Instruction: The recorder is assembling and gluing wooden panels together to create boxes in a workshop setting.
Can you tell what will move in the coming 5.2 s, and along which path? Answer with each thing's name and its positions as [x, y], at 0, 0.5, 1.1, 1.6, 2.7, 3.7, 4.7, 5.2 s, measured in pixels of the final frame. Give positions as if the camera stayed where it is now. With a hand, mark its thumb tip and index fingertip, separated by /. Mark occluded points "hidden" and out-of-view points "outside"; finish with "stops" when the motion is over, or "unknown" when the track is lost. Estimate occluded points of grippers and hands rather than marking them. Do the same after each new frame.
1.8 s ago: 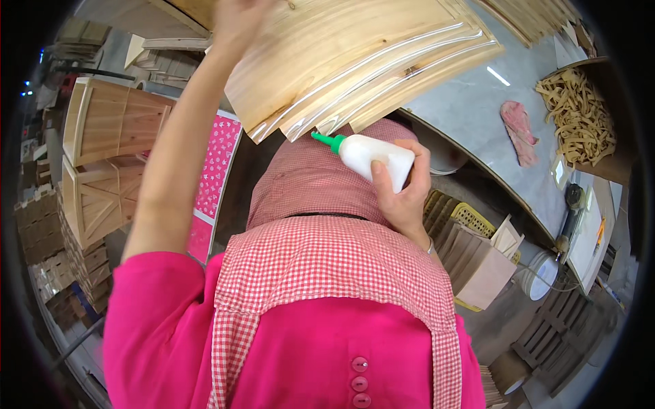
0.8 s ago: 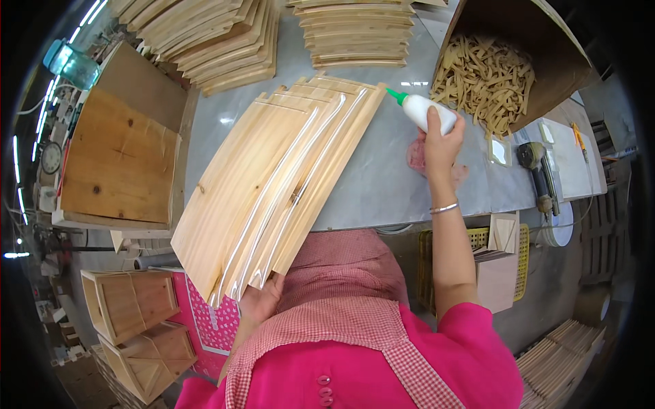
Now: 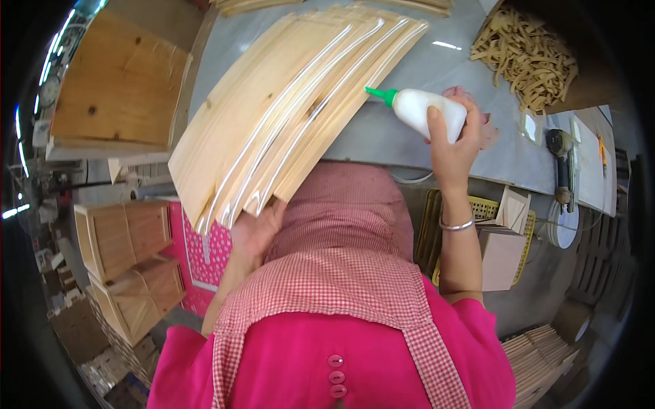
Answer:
white glue bottle with green nozzle: [426, 112] [363, 188] [507, 161] [540, 156] [542, 172] [544, 167] [530, 162] [530, 162]
pink rag: [476, 119] [476, 119] [476, 119] [476, 119] [476, 119] [476, 119] [479, 102] [463, 124]
tapered wooden panel: [251, 107] [234, 130] [247, 101] [246, 98] [245, 105] [249, 101] [248, 101] [245, 106]
tapered wooden panel: [289, 118] [276, 125] [286, 108] [290, 105] [289, 115] stops
right hand: [431, 109]/[449, 103] [360, 198]/[382, 172] [506, 171]/[522, 174] [537, 153]/[548, 154] [516, 151]/[518, 137] [534, 172]/[557, 170] [477, 116]/[472, 105] [458, 147]/[455, 131]

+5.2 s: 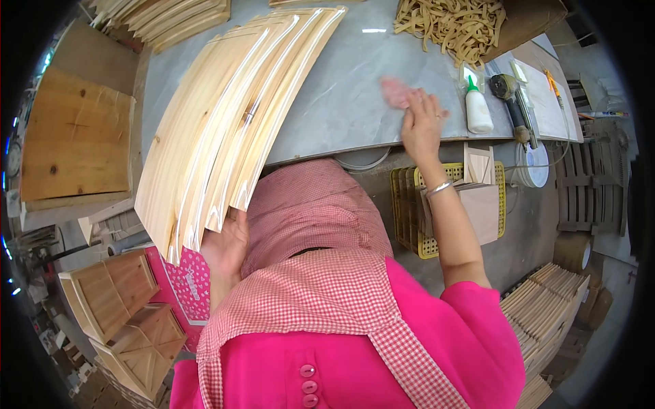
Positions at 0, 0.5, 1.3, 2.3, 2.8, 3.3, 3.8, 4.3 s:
pink rag: [399, 94] [278, 137] [286, 137] [431, 108] stops
tapered wooden panel: [190, 133] [191, 129] [192, 132] [194, 152] [116, 202] [96, 216] [123, 178] [131, 190]
tapered wooden panel: [232, 128] [225, 124] [230, 130] [253, 145] [232, 118] hidden hidden hidden
tapered wooden panel: [252, 118] [245, 115] [251, 120] [271, 136] [222, 119] stops
tapered wooden panel: [276, 107] [269, 107] [276, 110] [302, 109] [306, 99] stops
left hand: [194, 211]/[215, 189] [188, 212]/[205, 188] [199, 212]/[219, 188] [157, 216]/[174, 195] [132, 283]/[128, 246] [133, 295]/[124, 257] [143, 266]/[140, 221] [154, 257]/[155, 217]
right hand: [401, 117]/[394, 103] [286, 154]/[276, 148] [298, 153]/[287, 143] [347, 116]/[351, 83] [213, 201]/[196, 172] unknown

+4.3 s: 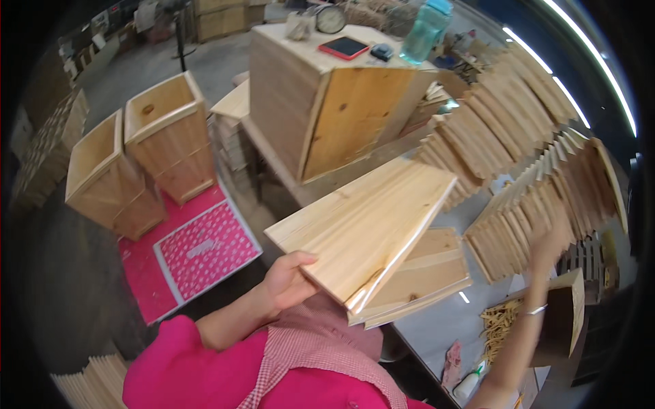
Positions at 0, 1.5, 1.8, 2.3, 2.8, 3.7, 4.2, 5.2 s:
pink rag: [451, 366] [451, 366] [451, 366] [451, 366] [451, 366] [460, 334] [454, 364] [454, 364]
tapered wooden panel: [363, 225] [378, 238] [381, 225] [398, 237] [399, 239] [395, 224] [392, 223] [392, 228]
tapered wooden panel: [420, 305] [408, 295] [409, 292] [407, 294] stops
left hand: [313, 258]/[334, 244] [301, 266]/[316, 241] [330, 269]/[330, 237] [354, 279]/[357, 264] [343, 286]/[346, 278] [336, 264]/[332, 247] [338, 256]/[336, 237] [339, 262]/[338, 250]
right hand: [545, 215]/[557, 201] [366, 343]/[378, 316] [367, 333]/[381, 309] [366, 334]/[379, 308] [418, 352]/[434, 343] [450, 335]/[455, 325] outside outside

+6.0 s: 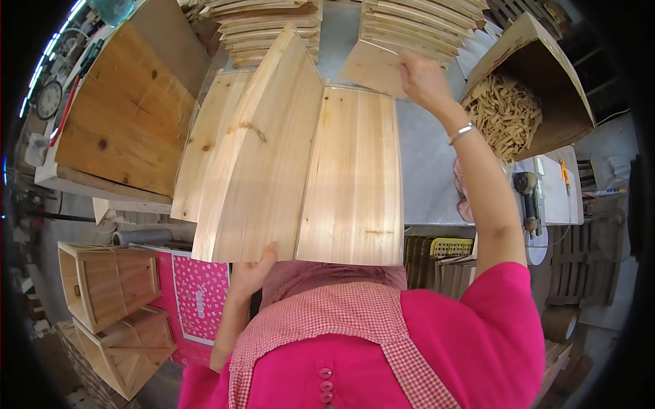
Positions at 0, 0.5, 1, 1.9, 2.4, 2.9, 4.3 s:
tapered wooden panel: [263, 158] [264, 158] [264, 159] [284, 154] [292, 146] [253, 256] [253, 256]
small square plywood board: [376, 70] [361, 66] [364, 63] [368, 61] [369, 58] [348, 80] [348, 80]
left hand: [273, 247]/[269, 234] [272, 251]/[269, 240] [272, 251]/[271, 243] [288, 255]/[282, 241] [295, 249]/[289, 230] unknown
right hand: [402, 65]/[402, 60] [378, 56]/[376, 52] [380, 52]/[375, 46] [358, 52]/[367, 46] [356, 59]/[367, 49] outside [535, 180]/[553, 178]

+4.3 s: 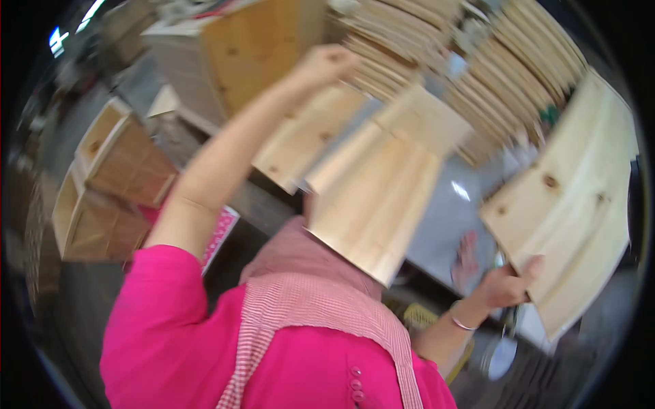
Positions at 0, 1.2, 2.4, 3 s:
tapered wooden panel: [343, 158] [337, 164] [338, 178] [373, 168]
tapered wooden panel: [568, 204] [452, 221] [446, 220] [457, 232]
small square plywood board: [425, 121] [431, 124] [432, 128] [442, 130]
left hand: [361, 62]/[359, 66] [407, 93]/[406, 89] [429, 101]/[419, 100] [262, 167]/[267, 177]
right hand: [528, 257]/[543, 257] [413, 281]/[421, 274] [405, 286]/[418, 279] [456, 297]/[463, 287]

